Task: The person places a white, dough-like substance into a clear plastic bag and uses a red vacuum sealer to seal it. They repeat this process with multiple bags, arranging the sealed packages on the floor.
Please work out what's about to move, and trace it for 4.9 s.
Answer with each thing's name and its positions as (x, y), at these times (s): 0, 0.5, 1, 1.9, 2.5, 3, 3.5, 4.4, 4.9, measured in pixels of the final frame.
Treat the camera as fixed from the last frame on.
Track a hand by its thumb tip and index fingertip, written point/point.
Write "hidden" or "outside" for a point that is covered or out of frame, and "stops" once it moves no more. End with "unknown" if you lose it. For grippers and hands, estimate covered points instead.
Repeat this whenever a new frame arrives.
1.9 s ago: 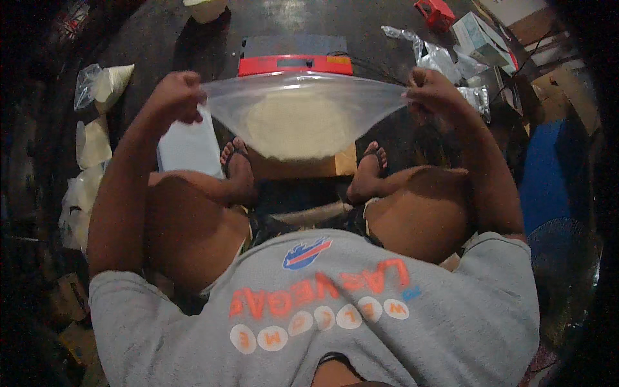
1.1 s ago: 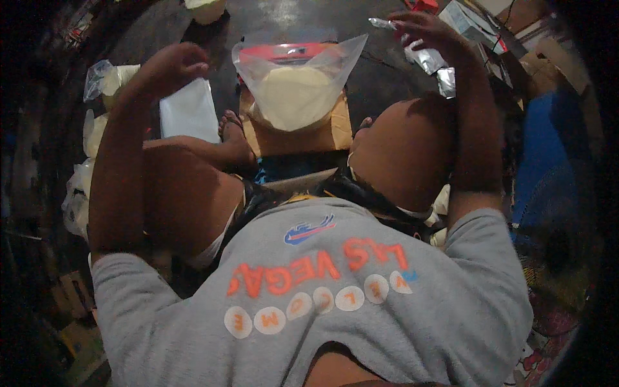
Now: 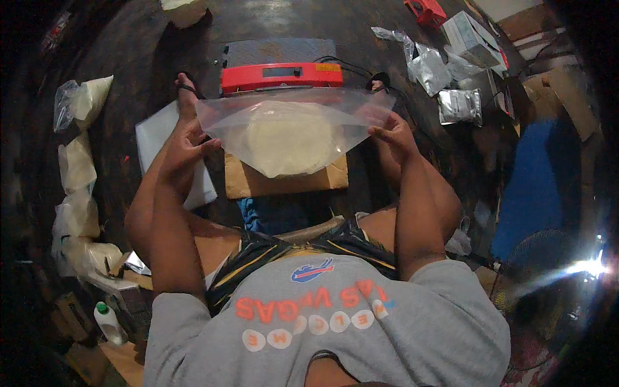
left hand: (214, 128)/(220, 117) (262, 147)/(261, 111) (255, 133)/(256, 124) (233, 129)/(234, 123) (227, 140)/(228, 130) (239, 144)/(240, 140) (223, 139)/(225, 129) (231, 190)/(234, 185) (227, 138)/(230, 144)
right hand: (373, 123)/(370, 116) (342, 140)/(340, 115) (337, 135)/(336, 129) (351, 132)/(351, 131) (349, 130)/(345, 129) (337, 137)/(334, 133) (368, 113)/(351, 109) (376, 80)/(358, 78) (346, 133)/(343, 136)

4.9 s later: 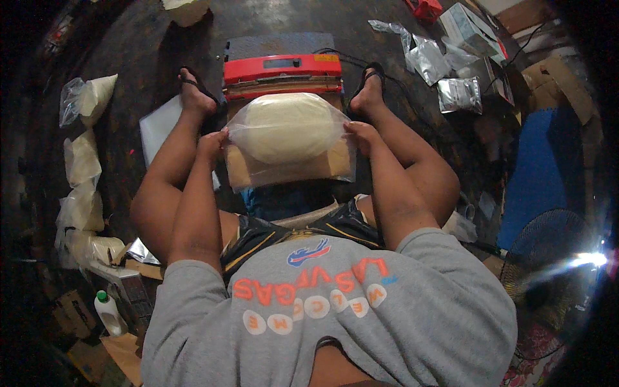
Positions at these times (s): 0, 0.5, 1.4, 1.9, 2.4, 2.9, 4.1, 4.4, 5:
left hand: (227, 129)/(230, 135) (280, 136)/(276, 111) (233, 134)/(228, 135) (224, 125)/(228, 122) (225, 124)/(226, 126) (222, 105)/(211, 101) (206, 85)/(218, 106) (217, 82)/(225, 108) (230, 108)/(216, 104)
right hand: (345, 121)/(342, 124) (292, 134)/(293, 108) (343, 121)/(346, 121) (356, 115)/(350, 113) (346, 116)/(345, 114) (336, 117)/(325, 121) (338, 74)/(354, 70) (334, 87)/(352, 76) (333, 93)/(335, 97)

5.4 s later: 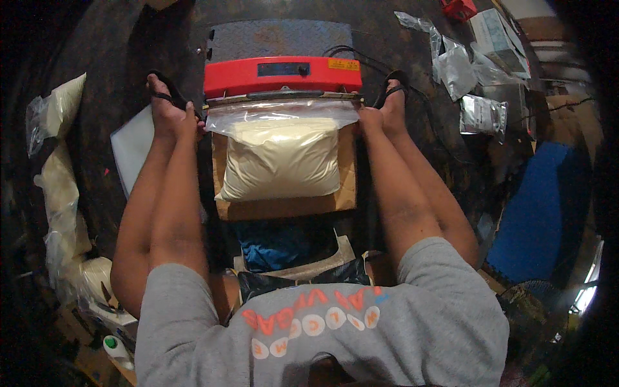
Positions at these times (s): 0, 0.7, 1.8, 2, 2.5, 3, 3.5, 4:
left hand: (196, 102)/(180, 102) (297, 151)/(287, 128) stops
right hand: (357, 104)/(359, 113) (307, 102)/(311, 98) (306, 103)/(312, 99) (307, 103)/(311, 98) (306, 104)/(311, 99) (305, 102)/(311, 99) (306, 102)/(311, 97) (296, 124)/(305, 126)

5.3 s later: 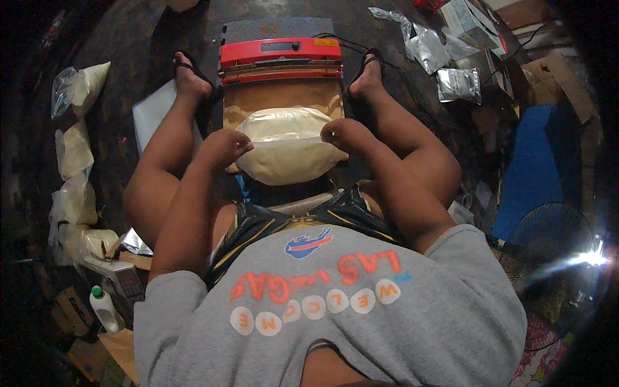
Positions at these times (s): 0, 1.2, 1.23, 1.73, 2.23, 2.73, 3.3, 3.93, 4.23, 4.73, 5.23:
clear bag filled with cream-colored substance: (287, 145) (287, 149) (286, 149) (296, 133) (299, 133) (301, 133) (295, 134) (306, 132) (306, 132) (306, 132) (295, 133)
clear plastic bag: (156, 118) (156, 118) (156, 118) (156, 118) (156, 118) (156, 118) (136, 150) (116, 138) (162, 120) (193, 87) (189, 96)
left hand: (250, 151)/(245, 146) (263, 144)/(248, 131) (266, 144)/(251, 131) (279, 142)/(277, 145) (211, 138)/(209, 126) (203, 160)/(191, 152) (137, 171)/(136, 172) (86, 96)/(92, 85) (249, 130)/(239, 133) (146, 64)/(141, 59) (245, 115)/(239, 110)
right hand: (324, 144)/(325, 139) (314, 141)/(327, 132) (311, 143)/(328, 132) (302, 114)/(323, 85) (301, 164)/(298, 110) (304, 158)/(303, 111) (296, 159)/(296, 111) (290, 105)/(291, 97) (252, 114)/(253, 113) (248, 121)/(249, 125) (296, 155)/(300, 94)

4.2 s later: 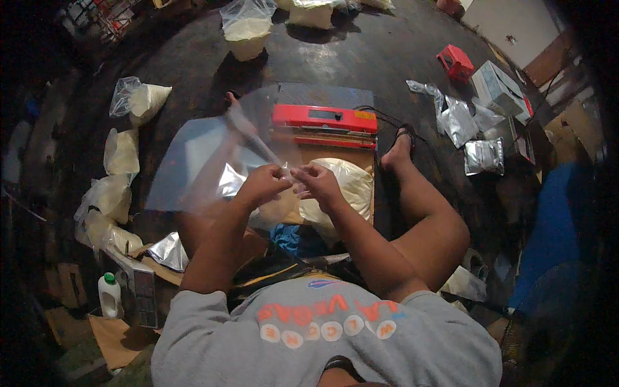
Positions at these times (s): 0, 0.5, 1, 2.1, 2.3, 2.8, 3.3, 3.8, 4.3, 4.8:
clear bag filled with cream-colored substance: (339, 195) (339, 195) (330, 194) (316, 195) (321, 195) (306, 187) (305, 190) (307, 196) (339, 213) (330, 204)
clear plastic bag: (221, 155) (253, 135) (244, 141) (256, 139) (259, 136) (253, 133) (259, 137) (269, 134) (307, 139) (315, 153)
left hand: (291, 183)/(282, 184) (218, 104)/(214, 98) (290, 170)/(285, 165) (306, 206)/(306, 192) (309, 211)/(310, 196) (286, 205)/(289, 188) (276, 207)/(285, 218) (268, 201)/(274, 203) (284, 197)/(308, 199) (288, 180)/(308, 187)
right hand: (296, 170)/(297, 170) (292, 175)/(292, 179) (328, 213)/(339, 160) (319, 197)/(325, 167) (356, 205)/(351, 180) (302, 171)/(309, 162) (314, 145)/(309, 151) (329, 161)/(322, 170) (382, 156)/(370, 171) (375, 177)/(359, 190)

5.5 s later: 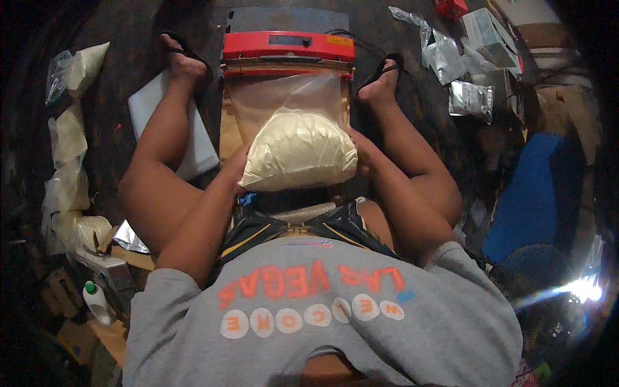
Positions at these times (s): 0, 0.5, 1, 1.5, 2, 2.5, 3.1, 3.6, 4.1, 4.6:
clear bag filled with cream-colored substance: (300, 152) (303, 159) (304, 163) (299, 158) (311, 159) (302, 162) (312, 165) (306, 173) (306, 162) (305, 156)
clear plastic bag: (288, 106) (293, 104) (295, 116) (291, 116) (296, 124) (297, 127) (310, 171) (309, 173) (308, 162) (311, 168)
left hand: (262, 139)/(278, 144) (266, 138)/(286, 138) (270, 150)/(270, 147) (266, 128)/(260, 132) (289, 153)/(280, 145) (272, 178)/(259, 158) (265, 196)/(247, 183) (269, 209)/(256, 194) (269, 181)/(252, 181) (252, 184)/(243, 182)
right hand: (334, 124)/(320, 135) (340, 130)/(322, 132) (345, 141)/(331, 146) (323, 144)/(331, 134) (336, 144)/(343, 141) (335, 162)/(340, 157) (380, 149)/(392, 157) (352, 171)/(369, 164) (341, 154)/(351, 148) (380, 139)/(381, 138)

